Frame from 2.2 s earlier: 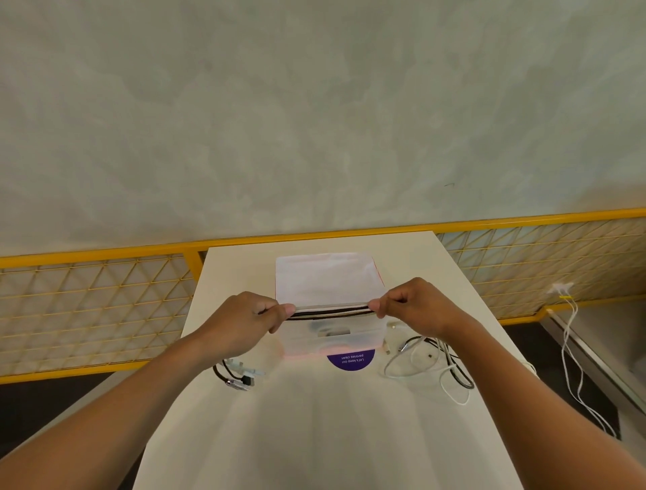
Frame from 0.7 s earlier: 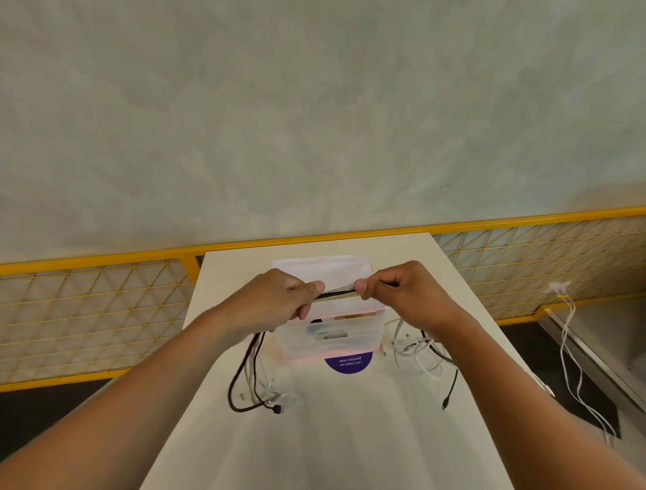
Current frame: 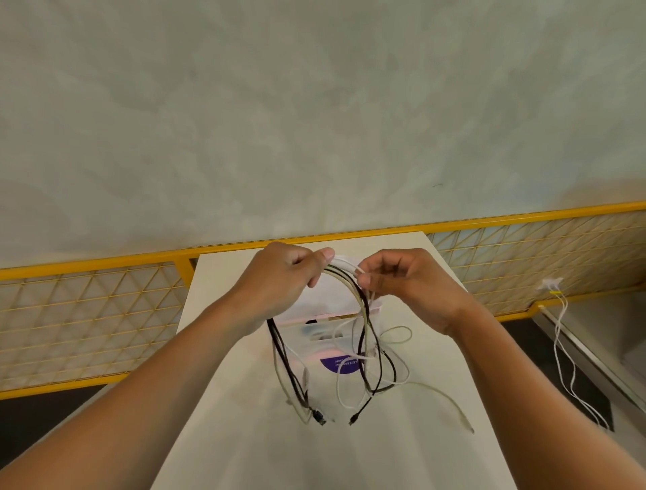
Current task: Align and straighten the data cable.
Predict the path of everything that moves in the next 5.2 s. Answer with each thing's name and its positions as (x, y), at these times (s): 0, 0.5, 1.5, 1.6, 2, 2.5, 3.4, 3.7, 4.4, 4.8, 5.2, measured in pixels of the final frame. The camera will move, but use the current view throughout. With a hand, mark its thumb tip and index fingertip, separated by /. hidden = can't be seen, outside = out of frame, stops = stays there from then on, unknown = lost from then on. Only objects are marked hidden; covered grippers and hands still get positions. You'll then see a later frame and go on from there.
bundle of black and white data cables: (331, 269) (323, 274) (318, 274) (316, 270) (312, 248) (312, 255) (302, 264) (299, 262) (314, 258) (314, 269) (315, 276)
left hand: (332, 245)/(308, 285) (321, 249)/(295, 289) (310, 248)/(287, 288) (306, 245)/(284, 285) (308, 221)/(289, 265) (305, 229)/(284, 271) (289, 239)/(265, 278) (288, 235)/(261, 274) (307, 230)/(291, 272) (308, 240)/(286, 282) (310, 248)/(288, 289)
right hand: (359, 281)/(355, 276) (372, 249)/(375, 266) (376, 222)/(366, 230) (379, 227)/(374, 236) (355, 273)/(349, 264) (371, 248)/(363, 253) (414, 231)/(410, 238) (403, 257)/(416, 277) (354, 306)/(348, 311) (337, 318)/(342, 335) (344, 326)/(334, 327)

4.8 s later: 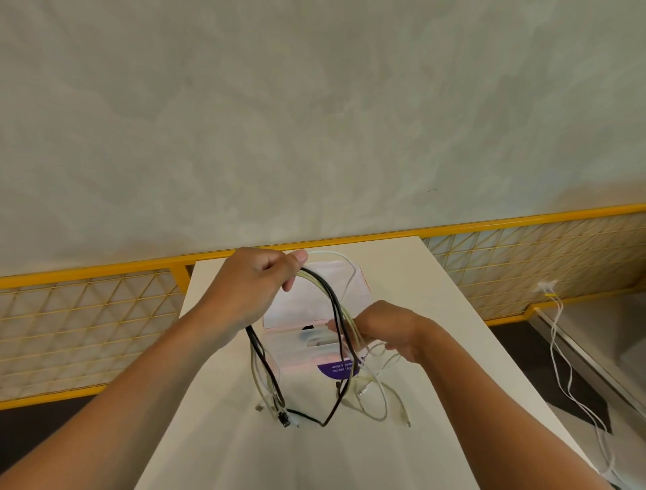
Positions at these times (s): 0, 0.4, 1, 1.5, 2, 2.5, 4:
bundle of black and white data cables: (310, 275) (310, 282) (291, 280) (280, 281) (286, 272) (314, 266) (300, 273)
left hand: (303, 246)/(282, 288) (305, 255)/(284, 295) (280, 254)/(255, 293) (271, 251)/(244, 292) (278, 245)/(260, 287) (304, 241)/(286, 284) (288, 248)/(274, 289)
right hand: (333, 324)/(339, 340) (340, 331)/(330, 333) (412, 296)/(405, 290) (455, 290)/(452, 285) (452, 290)/(445, 289) (421, 327)/(409, 303) (359, 300)/(382, 313)

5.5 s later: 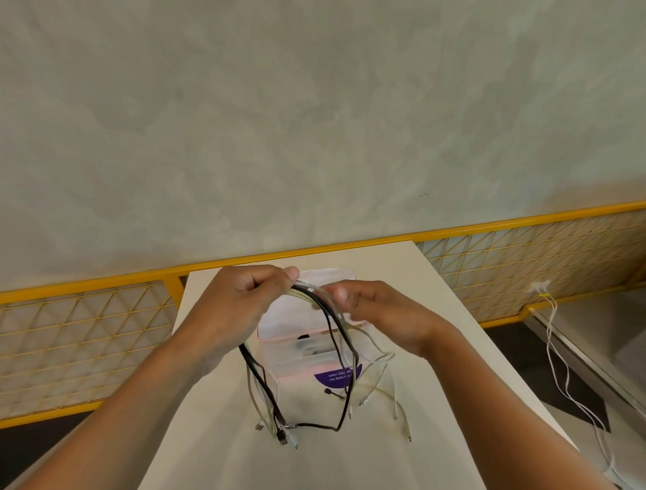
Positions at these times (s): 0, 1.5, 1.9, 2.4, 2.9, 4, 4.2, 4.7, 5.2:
bundle of black and white data cables: (302, 290) (294, 293) (284, 281) (285, 281) (284, 279) (298, 281) (299, 285) (307, 291) (311, 285)
left hand: (295, 267)/(296, 303) (284, 271)/(288, 279) (271, 261)/(273, 270) (274, 260)/(277, 269) (272, 257)/(275, 268) (291, 260)/(289, 277) (297, 265)/(296, 281) (303, 278)/(298, 290) (309, 273)/(298, 288)
right hand: (328, 287)/(314, 299) (342, 283)/(350, 306) (362, 290)/(371, 314) (372, 289)/(385, 312) (377, 291)/(392, 316) (322, 303)/(321, 300) (306, 305)/(311, 296) (321, 302)/(313, 299) (322, 293)/(326, 300)

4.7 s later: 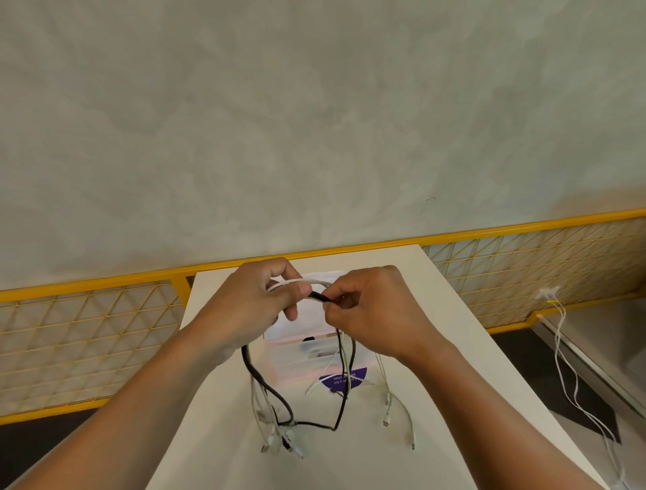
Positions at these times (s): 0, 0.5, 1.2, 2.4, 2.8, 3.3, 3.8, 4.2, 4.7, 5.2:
bundle of black and white data cables: (314, 293) (318, 288) (315, 288) (305, 298) (305, 299) (301, 294) (297, 282) (305, 285) (305, 287) (293, 278)
left hand: (310, 280)/(305, 292) (316, 275)/(305, 290) (301, 271)/(296, 288) (291, 277)/(286, 291) (290, 278)/(287, 293) (285, 271)/(278, 290) (285, 265)/(269, 290) (296, 271)/(291, 281) (300, 270)/(294, 279) (285, 263)/(278, 271)
right hand: (328, 304)/(320, 302) (329, 296)/(332, 303) (336, 283)/(351, 310) (378, 320)/(377, 326) (387, 319)/(384, 326) (383, 317)/(381, 325) (321, 312)/(327, 308) (331, 286)/(327, 295) (353, 295)/(361, 319) (367, 297)/(372, 319)

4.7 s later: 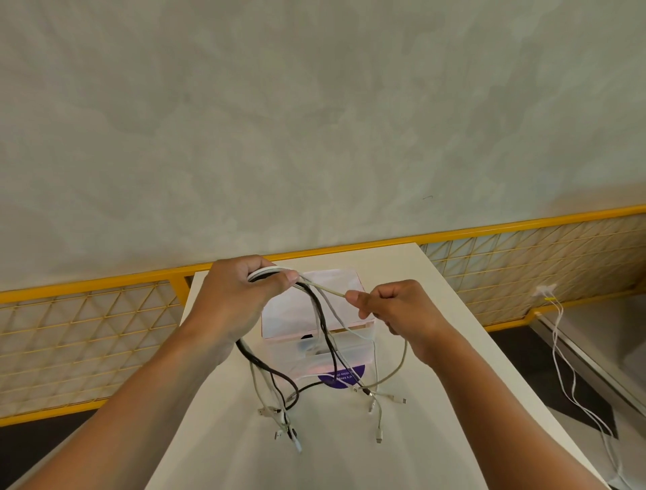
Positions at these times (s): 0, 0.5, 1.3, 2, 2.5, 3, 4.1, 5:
bundle of black and white data cables: (302, 284) (290, 275) (289, 272) (280, 262) (298, 275) (305, 296) (313, 326) (290, 297)
left hand: (296, 267)/(291, 276) (281, 260)/(274, 268) (282, 259)/(276, 267) (271, 247)/(261, 257) (289, 265)/(283, 274) (291, 273)/(293, 304) (329, 296)/(302, 336) (289, 262)/(273, 304)
right hand: (349, 291)/(357, 315) (363, 294)/(368, 315) (363, 307)/(391, 324) (380, 323)/(386, 338) (367, 330)/(361, 333) (325, 309)/(318, 315) (329, 294)/(348, 310) (365, 294)/(396, 305)

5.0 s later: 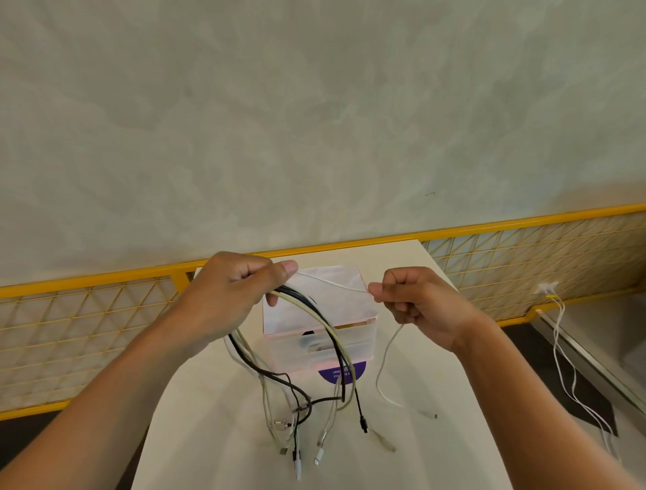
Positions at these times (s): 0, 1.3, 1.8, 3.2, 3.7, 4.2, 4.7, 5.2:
bundle of black and white data cables: (292, 293) (282, 267) (291, 278) (306, 302) (312, 297) (307, 299) (303, 305) (311, 299)
left hand: (292, 258)/(275, 301) (271, 231)/(262, 275) (281, 239)/(273, 285) (297, 271)/(284, 307) (295, 272)/(283, 305) (287, 267)/(274, 300) (283, 283)/(268, 328) (322, 273)/(315, 318)
right hand: (367, 290)/(399, 302) (372, 318)/(393, 329) (367, 341)/(374, 350) (332, 300)/(330, 318) (341, 293)/(338, 297) (363, 301)/(358, 317) (370, 295)/(361, 303) (334, 281)/(323, 303)

